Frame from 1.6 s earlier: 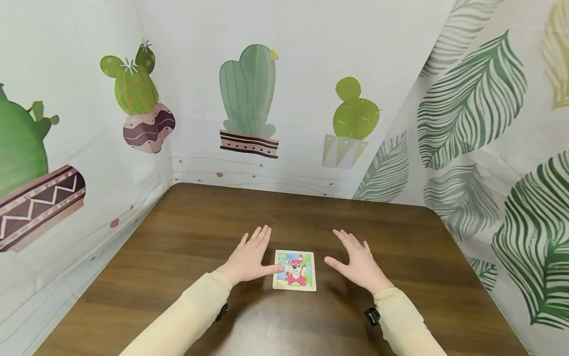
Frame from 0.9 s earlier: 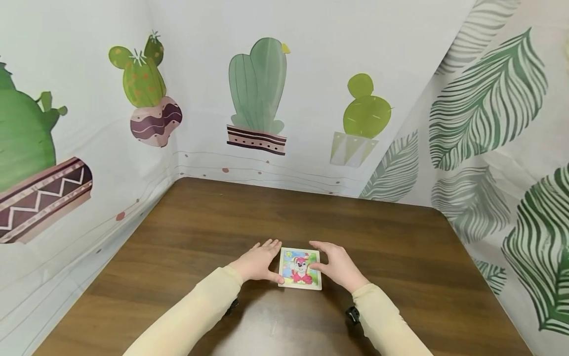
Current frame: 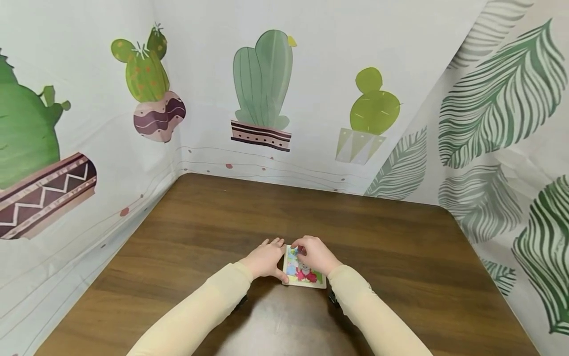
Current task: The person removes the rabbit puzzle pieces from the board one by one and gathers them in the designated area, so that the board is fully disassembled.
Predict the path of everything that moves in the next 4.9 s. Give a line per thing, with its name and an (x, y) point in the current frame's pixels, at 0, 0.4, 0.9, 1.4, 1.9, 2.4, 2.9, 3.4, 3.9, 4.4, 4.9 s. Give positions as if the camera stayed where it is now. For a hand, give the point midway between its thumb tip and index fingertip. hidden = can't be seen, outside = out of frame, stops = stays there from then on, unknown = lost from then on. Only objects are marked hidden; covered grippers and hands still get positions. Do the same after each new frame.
blue and yellow corner puzzle piece: (293, 252) (293, 252) (293, 252) (294, 252) (293, 251) (292, 252) (292, 251) (306, 248) (332, 251) stops
right hand: (296, 253) (291, 255) (291, 256) (291, 257) (290, 257) (293, 255) (292, 247) (309, 242) (334, 245) stops

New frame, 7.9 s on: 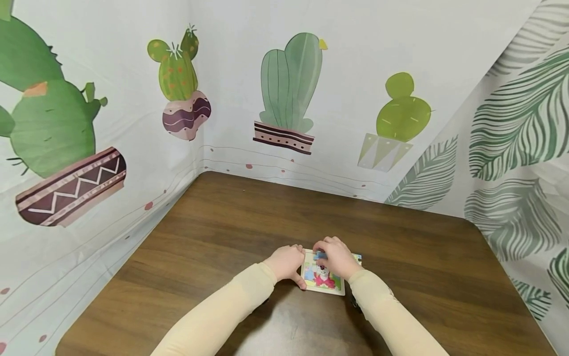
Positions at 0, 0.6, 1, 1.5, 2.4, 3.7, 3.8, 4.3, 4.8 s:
blue and pink edge puzzle piece: (321, 255) (322, 255) (323, 256) (322, 256) (323, 256) (324, 263) (324, 263) (329, 253) (356, 257)
right hand: (316, 259) (319, 260) (320, 260) (320, 261) (321, 259) (322, 267) (322, 267) (328, 253) (354, 251)

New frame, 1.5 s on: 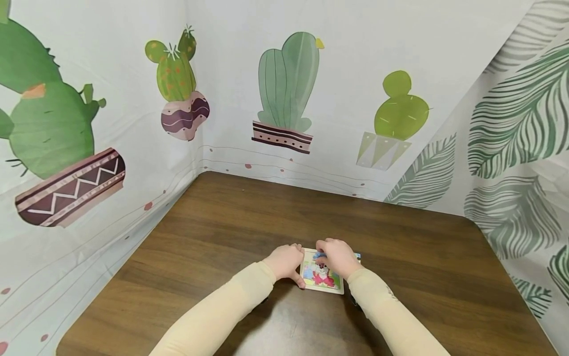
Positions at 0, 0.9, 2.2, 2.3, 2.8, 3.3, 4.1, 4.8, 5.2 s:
blue and pink edge puzzle piece: (321, 255) (322, 255) (323, 262) (323, 262) (328, 252) (355, 256) (373, 261) stops
right hand: (319, 260) (320, 258) (321, 266) (321, 266) (327, 252) (353, 250) (372, 260) (373, 262) (366, 253)

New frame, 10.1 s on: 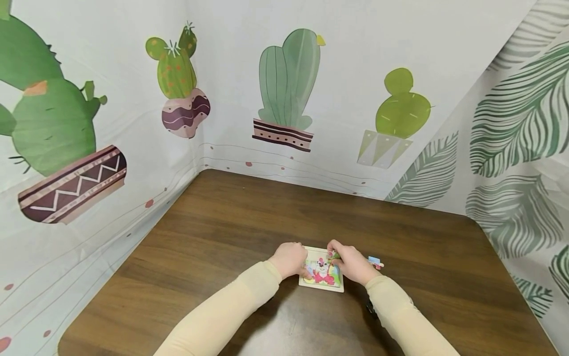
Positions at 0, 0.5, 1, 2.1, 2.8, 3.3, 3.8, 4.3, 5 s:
green corner puzzle piece: (333, 256) (332, 255) (332, 259) (366, 245) (394, 262) (396, 268) stops
right hand: (331, 259) (332, 259) (332, 263) (358, 244) (393, 261) (396, 267) (384, 258) (352, 254) (315, 263)

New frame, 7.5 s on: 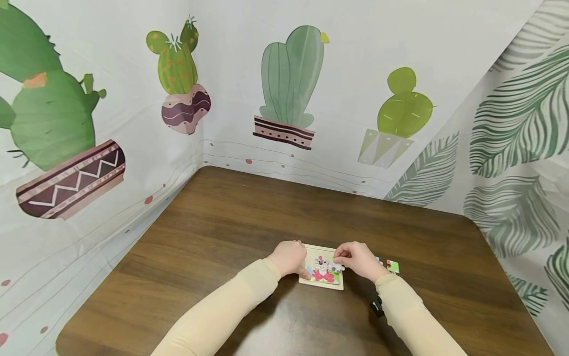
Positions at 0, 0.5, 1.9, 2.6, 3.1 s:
pale blue and white edge puzzle piece: (336, 266) (355, 272) hidden hidden hidden
right hand: (336, 261) (355, 268) (330, 262) (319, 262) (318, 265)

